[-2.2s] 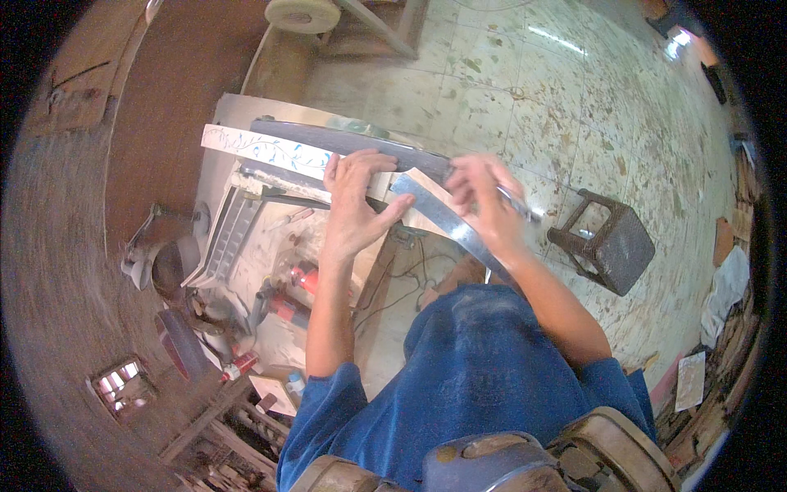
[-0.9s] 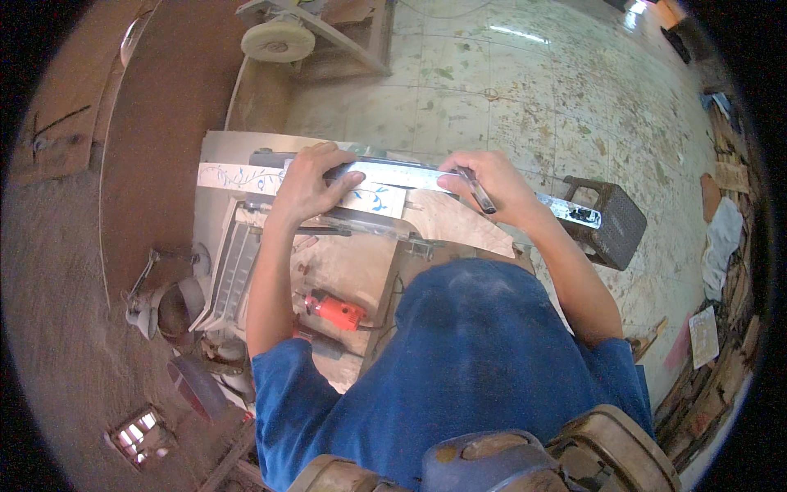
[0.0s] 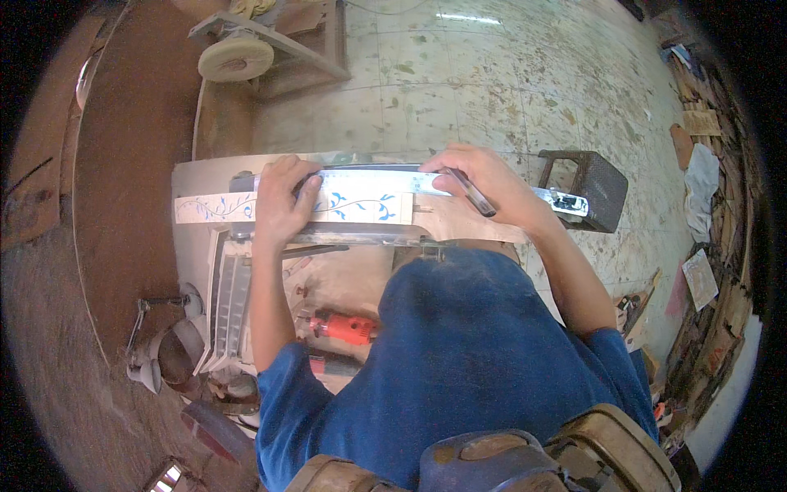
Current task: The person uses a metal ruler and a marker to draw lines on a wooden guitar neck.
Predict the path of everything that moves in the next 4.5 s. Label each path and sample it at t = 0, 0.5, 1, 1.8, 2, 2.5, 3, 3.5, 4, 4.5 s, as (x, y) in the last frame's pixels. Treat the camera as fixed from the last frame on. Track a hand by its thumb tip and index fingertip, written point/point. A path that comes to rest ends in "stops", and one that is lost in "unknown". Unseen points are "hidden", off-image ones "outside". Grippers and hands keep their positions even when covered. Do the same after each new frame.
long steel ruler: (408, 183) (405, 182) (403, 183) (399, 184) (397, 184) (395, 186) (396, 186) (396, 185) (398, 184) (406, 154)
black and clear marker pen: (470, 191) (481, 200) (486, 198) (477, 202) (476, 216) (506, 221) (500, 221) (496, 231) (493, 234) (501, 219)
left hand: (318, 180)/(316, 172) (320, 180)/(315, 174) (338, 188)/(341, 167) (333, 182)/(332, 171) (332, 182)/(332, 173) (332, 182)/(331, 172) (332, 183)/(330, 172) (332, 183)/(329, 173) (333, 181)/(329, 172) (312, 165)/(309, 163)
right hand: (436, 184)/(431, 174) (453, 193)/(449, 176) (454, 192)/(451, 176) (450, 196)/(448, 181) (453, 202)/(451, 190) (465, 212)/(463, 206) (458, 214)/(459, 210) (457, 218)/(459, 214) (458, 221)/(461, 215) (460, 206)/(465, 202)

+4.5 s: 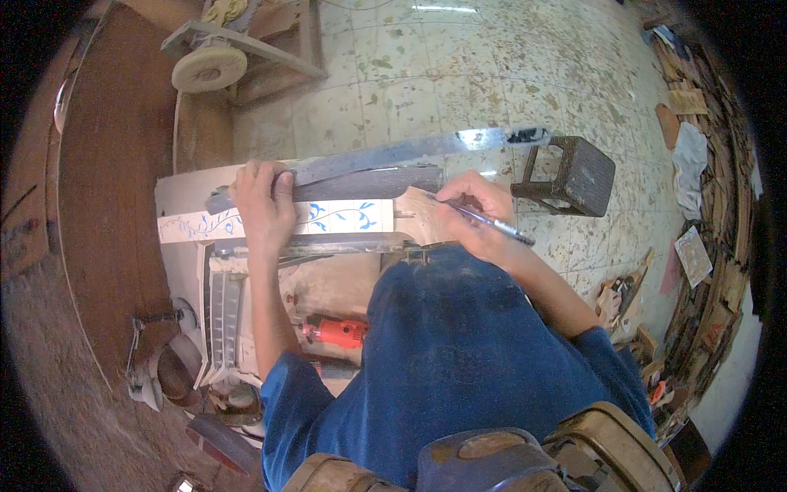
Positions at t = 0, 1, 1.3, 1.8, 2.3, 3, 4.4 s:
long steel ruler: (384, 156) (381, 148) (384, 145) (452, 220) (498, 252) (490, 242) (490, 239)
black and clear marker pen: (484, 219) (479, 217) (490, 216) (538, 260) (566, 292) (562, 278) (561, 273)
left hand: (289, 176)/(285, 174) (282, 176)/(280, 175) (280, 177)/(279, 176) (426, 204)/(417, 202) (424, 258)/(425, 233) (405, 251)/(410, 220) (400, 242)/(410, 219)
right hand: (441, 208)/(446, 203) (433, 208)/(441, 206) (444, 205)/(451, 201) (496, 230)/(505, 218) (540, 267)/(545, 275) (532, 252)/(539, 261) (534, 248)/(540, 255)

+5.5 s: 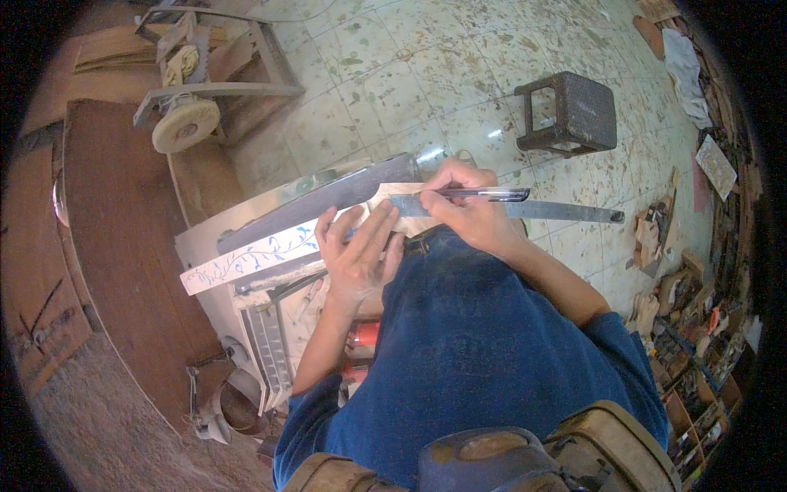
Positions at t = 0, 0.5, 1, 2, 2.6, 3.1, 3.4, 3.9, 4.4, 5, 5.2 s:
long steel ruler: (512, 209) (511, 208) (513, 208) (518, 209) (494, 220) (498, 204) stops
black and clear marker pen: (477, 192) (475, 190) (471, 190) (503, 181) (532, 220) (528, 217) (538, 218) (546, 220) stops
right hand: (423, 196)/(431, 194) (422, 193)/(429, 192) (421, 195)/(430, 193) (441, 173)/(447, 176) (502, 218)/(515, 218) (499, 209)/(516, 206) (507, 212)/(521, 213) (511, 205)/(531, 207) stops

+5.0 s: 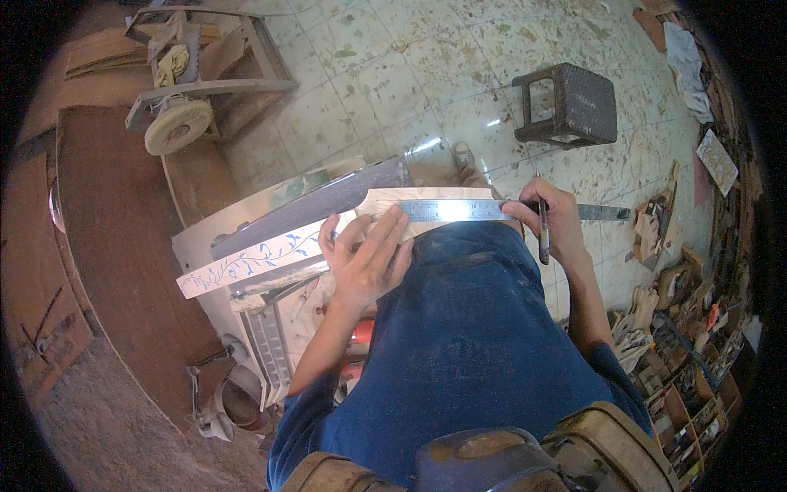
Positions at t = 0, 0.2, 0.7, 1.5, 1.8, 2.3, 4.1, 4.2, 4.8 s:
long steel ruler: (491, 210) (491, 210) (492, 209) (515, 209) (514, 209) (513, 208) (500, 212) stops
black and clear marker pen: (544, 226) (543, 227) (541, 226) (482, 194) (478, 194) (474, 192) (552, 222) stops
right hand: (505, 208)/(528, 209) (505, 209)/(529, 209) (503, 209)/(527, 208) (428, 198)/(435, 198) (427, 198)/(435, 200) (427, 200)/(435, 198) (514, 211)/(529, 215) stops

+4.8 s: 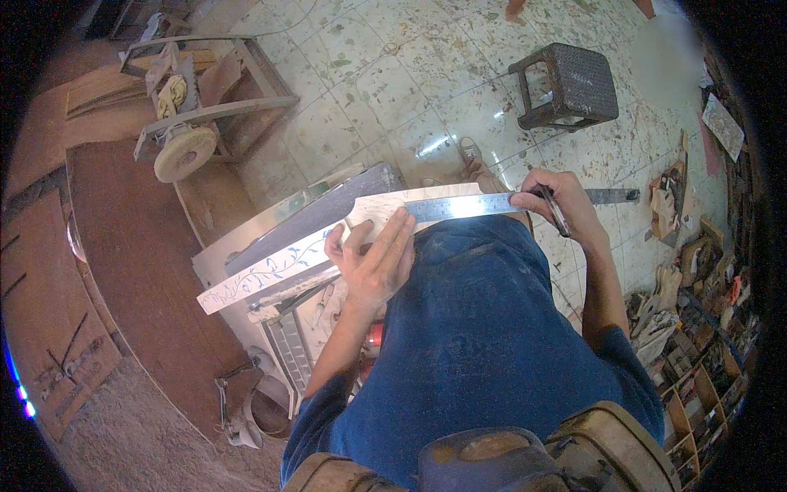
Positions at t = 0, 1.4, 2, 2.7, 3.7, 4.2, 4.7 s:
long steel ruler: (497, 203) (502, 202) (519, 200) (519, 200) (503, 204) stops
black and clear marker pen: (553, 209) (515, 191) (482, 191) (481, 189) (559, 207) stops
left hand: (404, 239)/(408, 220) (401, 240)/(407, 222) (403, 241)/(408, 222) (403, 241)/(409, 222) (410, 243)/(419, 220) stops
right hand: (512, 201)/(528, 202) (470, 186)/(464, 182) (439, 200)/(441, 199) (438, 199)/(440, 198) (519, 197)/(534, 198) stops

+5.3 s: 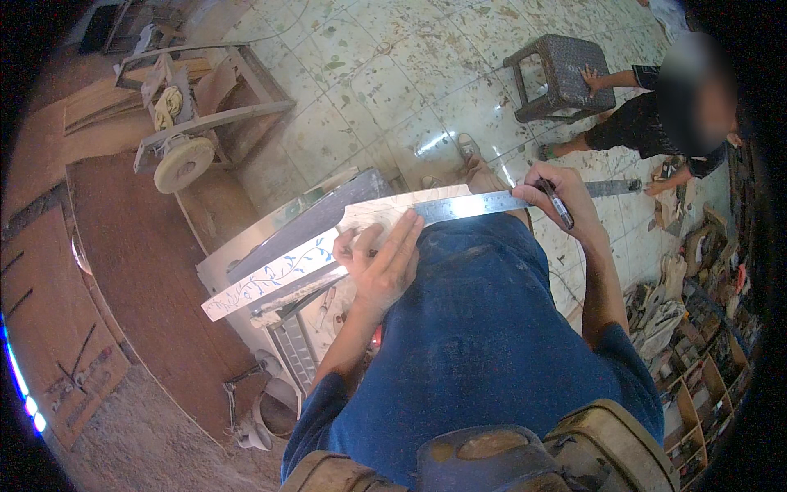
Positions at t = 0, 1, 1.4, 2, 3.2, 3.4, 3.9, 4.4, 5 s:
long steel ruler: (499, 200) (529, 196) (527, 196) (529, 196) (506, 202) stops
black and clear marker pen: (556, 203) (490, 182) (487, 180) (485, 180) (556, 208) (556, 208) (555, 206) (557, 199) (514, 190)
left hand: (408, 246)/(417, 221) (405, 243)/(415, 222) (407, 244)/(416, 222) (408, 243)/(418, 221) (422, 242)/(434, 221) stops
right hand: (517, 194)/(532, 194) (445, 198)/(447, 195) (444, 198)/(447, 195) (443, 198)/(446, 195) (518, 193)/(533, 194) (517, 193)/(533, 192) (517, 190)/(532, 192) (521, 169)/(525, 164) (466, 196)/(470, 195)

